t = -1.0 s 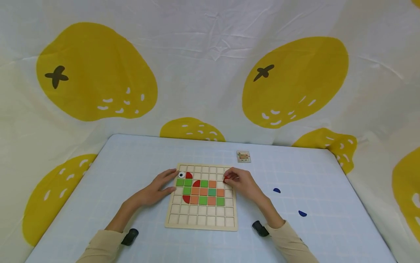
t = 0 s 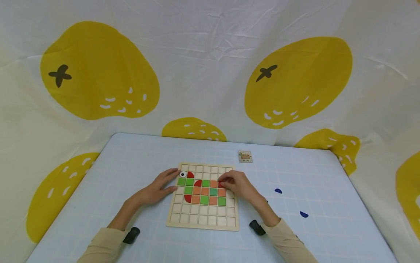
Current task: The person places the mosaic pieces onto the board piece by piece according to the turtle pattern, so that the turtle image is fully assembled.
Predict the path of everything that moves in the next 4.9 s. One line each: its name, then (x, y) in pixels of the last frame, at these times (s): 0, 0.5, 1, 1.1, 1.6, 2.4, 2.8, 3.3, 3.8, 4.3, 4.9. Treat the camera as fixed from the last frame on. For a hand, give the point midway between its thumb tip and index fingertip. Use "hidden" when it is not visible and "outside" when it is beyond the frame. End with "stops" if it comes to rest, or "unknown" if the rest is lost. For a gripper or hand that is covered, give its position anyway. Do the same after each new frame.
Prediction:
blue semicircle mosaic piece: (267, 202) (267, 202) (267, 202) (267, 202) (267, 202) (264, 201) (263, 199) (255, 195) (242, 191) (232, 191) (230, 191)
right hand: (219, 184) (230, 184) (248, 188) (251, 190) (263, 201) (263, 205) (263, 201) (255, 198) (241, 194) (231, 194) (229, 194)

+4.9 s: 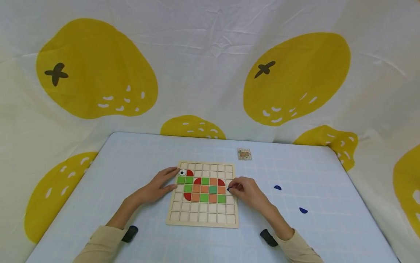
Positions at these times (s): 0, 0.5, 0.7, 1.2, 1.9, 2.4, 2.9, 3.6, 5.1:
blue semicircle mosaic piece: (278, 188) (278, 188) (278, 188) (278, 188) (279, 188) (277, 189) (269, 190) (249, 188) (212, 206)
right hand: (229, 191) (236, 191) (242, 190) (260, 187) (276, 191) (277, 192) (269, 193) (249, 191) (210, 210)

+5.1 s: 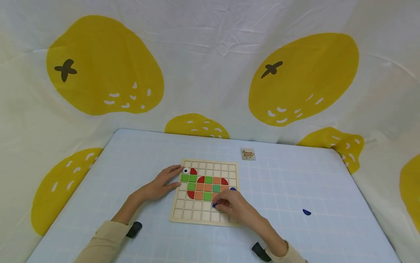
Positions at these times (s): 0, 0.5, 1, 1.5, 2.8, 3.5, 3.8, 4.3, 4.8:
blue semicircle mosaic piece: (306, 212) (306, 212) (306, 212) (306, 212) (306, 212) (308, 213) (305, 212) (296, 207) (283, 199)
right hand: (213, 209) (213, 211) (220, 208) (239, 202) (294, 206) (306, 217) (306, 215) (297, 210) (284, 202)

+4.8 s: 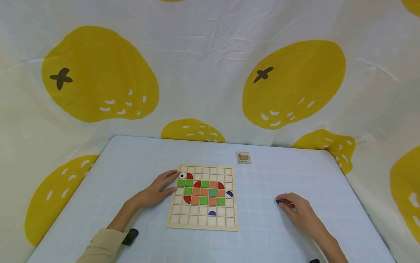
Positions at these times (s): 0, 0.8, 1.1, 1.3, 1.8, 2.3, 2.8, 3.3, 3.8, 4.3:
blue semicircle mosaic piece: (278, 201) (258, 195) (248, 193) (242, 192) (227, 194) (213, 195) (201, 202) (193, 208) (192, 212) (194, 212)
right hand: (279, 204) (257, 197) (248, 196) (242, 196) (226, 196) (211, 199) (200, 205) (191, 212) (190, 214) (195, 209)

